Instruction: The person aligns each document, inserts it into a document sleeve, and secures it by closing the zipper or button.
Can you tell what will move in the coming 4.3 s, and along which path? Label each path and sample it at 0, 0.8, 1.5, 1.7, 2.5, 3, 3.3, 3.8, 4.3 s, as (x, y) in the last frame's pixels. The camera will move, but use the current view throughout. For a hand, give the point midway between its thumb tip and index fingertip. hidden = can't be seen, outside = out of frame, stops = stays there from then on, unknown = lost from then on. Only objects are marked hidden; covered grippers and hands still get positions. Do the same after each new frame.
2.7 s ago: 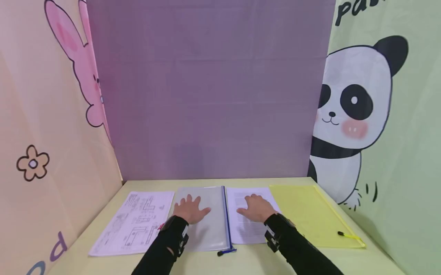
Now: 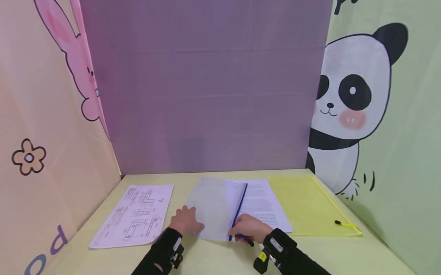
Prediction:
left hand: (199, 219) (219, 229) stops
right hand: (231, 234) (233, 251) (224, 256) (223, 256) (220, 254) (224, 254) (229, 248) (229, 248) (234, 242)

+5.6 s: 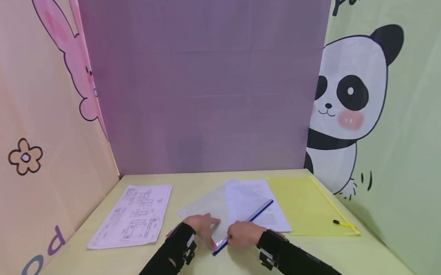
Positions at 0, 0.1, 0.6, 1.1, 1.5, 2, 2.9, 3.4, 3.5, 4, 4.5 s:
right hand: (232, 242) (234, 240) (235, 239) (240, 236) (241, 235) (245, 231) (247, 229) (249, 228) (249, 228) (251, 228) (253, 227)

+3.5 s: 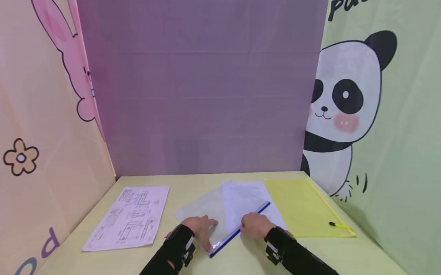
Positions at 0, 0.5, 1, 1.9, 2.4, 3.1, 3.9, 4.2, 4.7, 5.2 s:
right hand: (246, 230) (248, 229) (250, 228) (256, 227) (257, 224) (260, 222) (265, 219) (266, 220) (270, 219) (270, 219)

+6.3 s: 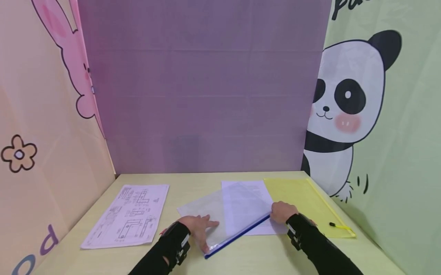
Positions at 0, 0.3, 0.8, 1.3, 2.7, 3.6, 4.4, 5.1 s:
clear document sleeve with blue zipper: (226, 213) (226, 213) (227, 213) (227, 213) (195, 209) (189, 207) stops

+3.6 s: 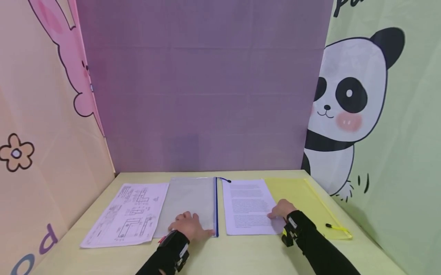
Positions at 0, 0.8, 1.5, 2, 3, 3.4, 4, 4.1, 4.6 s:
right hand: (274, 214) (271, 210) (269, 211) (265, 216) (266, 215) (276, 210) (270, 216) stops

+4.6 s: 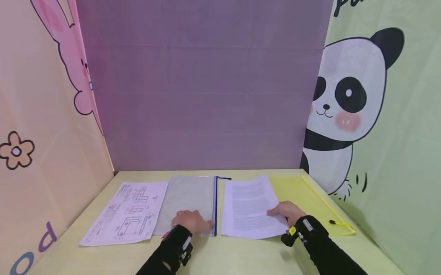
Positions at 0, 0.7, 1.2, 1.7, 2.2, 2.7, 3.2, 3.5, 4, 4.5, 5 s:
white printed text document: (252, 207) (253, 207) (251, 207) (247, 208) (250, 204) (258, 187) (253, 184) (247, 188) (241, 196) (239, 201) (236, 203)
right hand: (269, 212) (271, 214) (269, 215) (262, 214) (268, 214) (276, 200) (267, 196) (262, 199) (254, 206) (252, 210) (250, 213)

